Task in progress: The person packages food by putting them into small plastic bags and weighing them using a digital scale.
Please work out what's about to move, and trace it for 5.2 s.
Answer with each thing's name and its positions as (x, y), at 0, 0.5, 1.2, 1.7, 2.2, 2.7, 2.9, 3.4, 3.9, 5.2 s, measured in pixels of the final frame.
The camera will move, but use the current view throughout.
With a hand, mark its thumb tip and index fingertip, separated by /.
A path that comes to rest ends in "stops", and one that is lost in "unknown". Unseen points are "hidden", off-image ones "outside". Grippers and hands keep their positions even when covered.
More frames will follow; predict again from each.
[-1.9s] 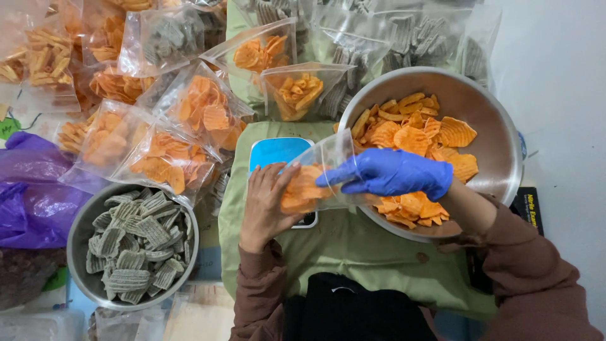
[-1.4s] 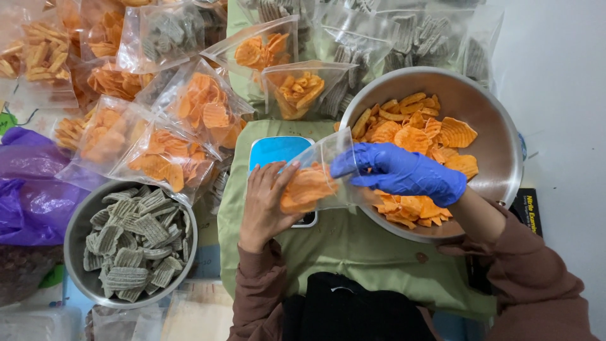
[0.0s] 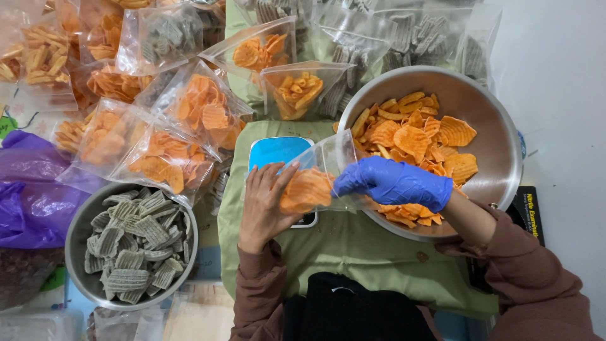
orange ridged chip: (412, 141) (412, 141) (412, 141) (412, 141) (409, 149) (393, 151) (368, 154) (341, 162) hidden hidden
right hand: (359, 189)/(331, 198) (442, 129)/(431, 116) (429, 135)/(440, 120) (426, 144)/(436, 136) (426, 153)/(425, 140) (398, 154)/(401, 134) (369, 162)/(378, 146) (345, 156)/(348, 144) (341, 166)/(322, 151) (459, 131)/(464, 124)

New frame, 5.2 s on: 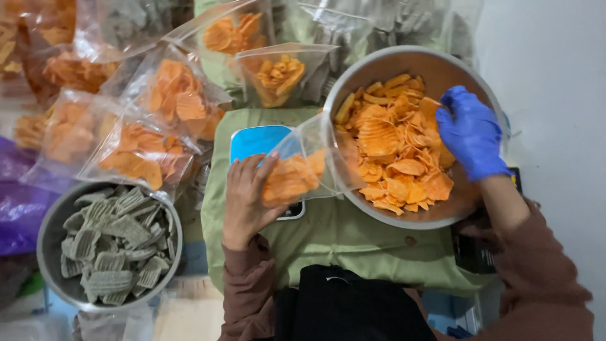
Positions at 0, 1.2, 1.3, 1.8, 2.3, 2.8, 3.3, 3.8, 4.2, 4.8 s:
right hand: (438, 113)/(443, 105) (316, 183)/(300, 171) (317, 185)/(297, 175) (326, 179)/(308, 181) (324, 184)/(301, 192) (368, 142)/(348, 135) (446, 116)/(438, 105) (407, 123)/(414, 106) (397, 132)/(413, 117) (399, 139)/(413, 125)

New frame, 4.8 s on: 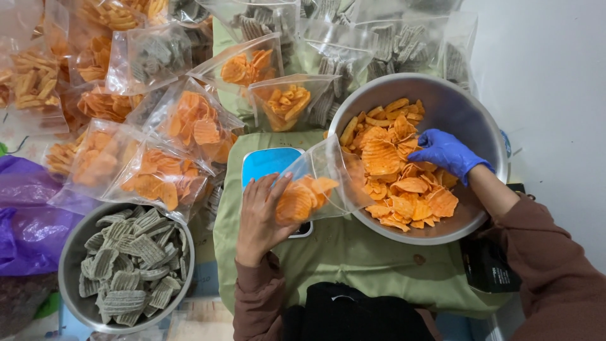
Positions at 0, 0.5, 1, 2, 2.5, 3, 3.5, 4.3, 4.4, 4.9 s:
clear zip bag of orange ridged chips: (311, 189) (310, 189) (309, 190) (309, 189) (296, 175) (281, 155) (280, 159) (289, 172) (295, 170) (312, 184)
small bunch of orange chip pieces: hidden (409, 149) (415, 148) (348, 167) hidden hidden hidden hidden hidden hidden
left hand: (299, 218)/(291, 173) (299, 217)/(291, 172) (299, 217)/(291, 174) (297, 217)/(290, 173) (296, 204)/(262, 172) (301, 201)/(226, 165) (241, 169)/(213, 125) (280, 170)/(271, 156) (282, 175)/(275, 160) (295, 187)/(300, 184)
right hand: (405, 160)/(419, 146) (406, 157)/(415, 143) (409, 151)/(414, 141) (359, 175)/(342, 142) (348, 142)/(358, 119) (315, 159)/(308, 129) (307, 171)/(305, 138) (307, 189)/(313, 146) (316, 182)/(322, 150) (346, 198)/(363, 170)

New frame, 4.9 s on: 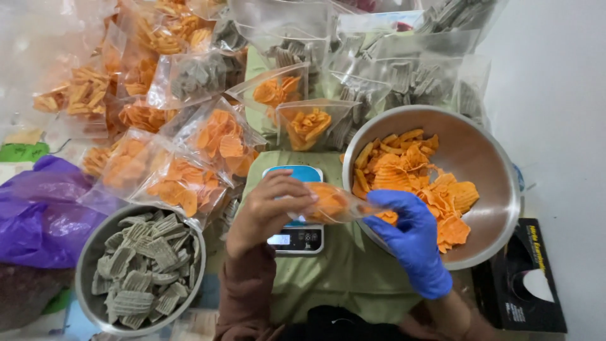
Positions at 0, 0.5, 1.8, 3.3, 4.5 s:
clear zip bag of orange ridged chips: (327, 204) (297, 208) (291, 233) (283, 231) (295, 238)
left hand: (311, 205)/(315, 202) (331, 233)/(329, 236) (345, 233)/(342, 234) (337, 226)/(333, 225) (330, 235)/(332, 234)
right hand: (357, 220)/(375, 195) (337, 232)/(337, 221) (340, 239)/(340, 231) (336, 240)/(335, 233) (329, 242)/(328, 233)

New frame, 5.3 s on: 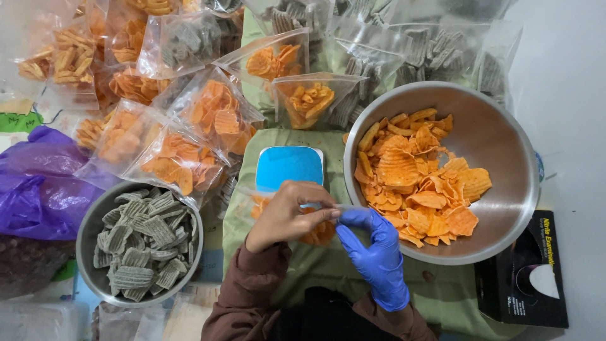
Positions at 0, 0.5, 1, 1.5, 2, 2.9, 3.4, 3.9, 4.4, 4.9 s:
clear zip bag of orange ridged chips: (298, 218) (299, 217) (299, 217) (299, 218) (299, 208) (299, 214) (298, 211) stops
left hand: (342, 213)/(338, 216) (344, 214)/(341, 215) (347, 216)/(343, 217) (347, 221)/(344, 219) (341, 200)/(335, 200) (335, 194)/(336, 192) (339, 199)/(340, 197) (341, 200)/(342, 198) (341, 197)/(336, 198) (347, 204)/(344, 204)

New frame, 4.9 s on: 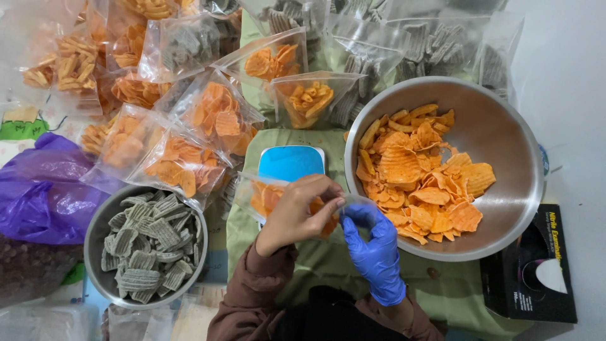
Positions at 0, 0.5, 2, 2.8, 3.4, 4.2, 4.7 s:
clear zip bag of orange ridged chips: (296, 206) (297, 204) (287, 200) (280, 200) (285, 198) (287, 200) (290, 203)
left hand: (345, 201)/(341, 201) (350, 207)/(345, 208) (326, 191)/(323, 196) (300, 181)/(301, 183) (295, 178)/(294, 179) (311, 183)/(312, 185) (314, 186)/(313, 189)
right hand: (344, 219)/(343, 210) (347, 216)/(347, 207) (331, 226)/(337, 215) (327, 231)/(333, 222) (334, 228)/(336, 226) (331, 225)/(336, 217) (331, 227)/(334, 221)

